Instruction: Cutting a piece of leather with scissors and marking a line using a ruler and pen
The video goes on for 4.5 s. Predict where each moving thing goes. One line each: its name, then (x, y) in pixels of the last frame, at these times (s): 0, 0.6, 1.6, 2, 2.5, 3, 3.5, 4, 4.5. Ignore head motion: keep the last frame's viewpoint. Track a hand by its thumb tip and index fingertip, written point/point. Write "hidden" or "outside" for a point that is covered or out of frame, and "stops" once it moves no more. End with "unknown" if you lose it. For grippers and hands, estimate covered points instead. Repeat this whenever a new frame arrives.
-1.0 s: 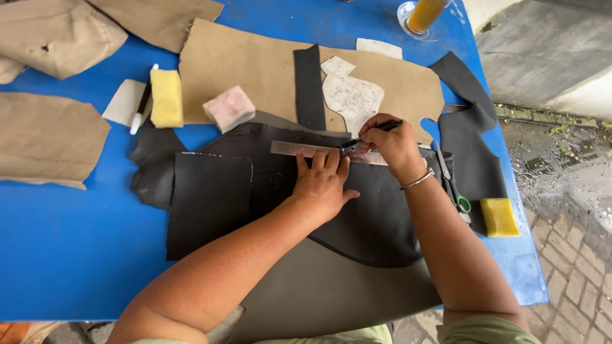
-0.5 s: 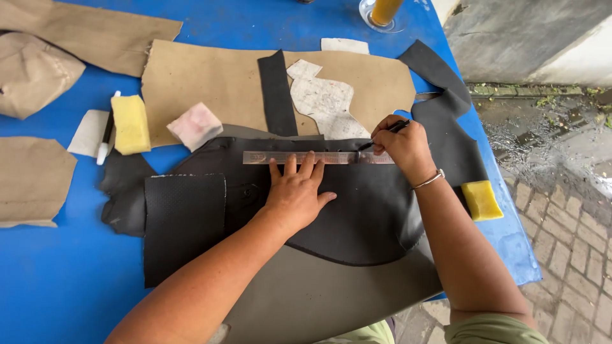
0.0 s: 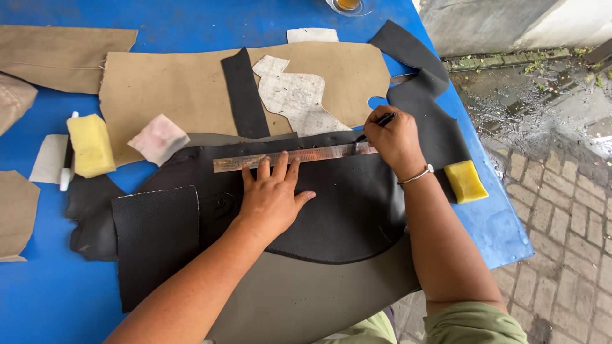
black pen: (375, 128) (386, 125) (233, 145) (274, 139) (329, 134) (363, 132) (386, 124) (359, 149) (357, 153)
left hand: (311, 194)/(295, 161) (314, 199)/(295, 166) (317, 206)/(299, 178) (315, 206)/(295, 170) (312, 208)/(294, 171) (312, 207)/(294, 170) (305, 193)/(293, 168) (278, 171)/(274, 163) (277, 170)/(279, 172)
right hand: (371, 129)/(369, 129) (385, 121)/(385, 118) (226, 152)/(221, 152) (270, 145)/(263, 144) (325, 142)/(319, 141) (358, 136)/(355, 135) (381, 125)/(381, 123) (354, 158)/(355, 145) (359, 161)/(354, 155)

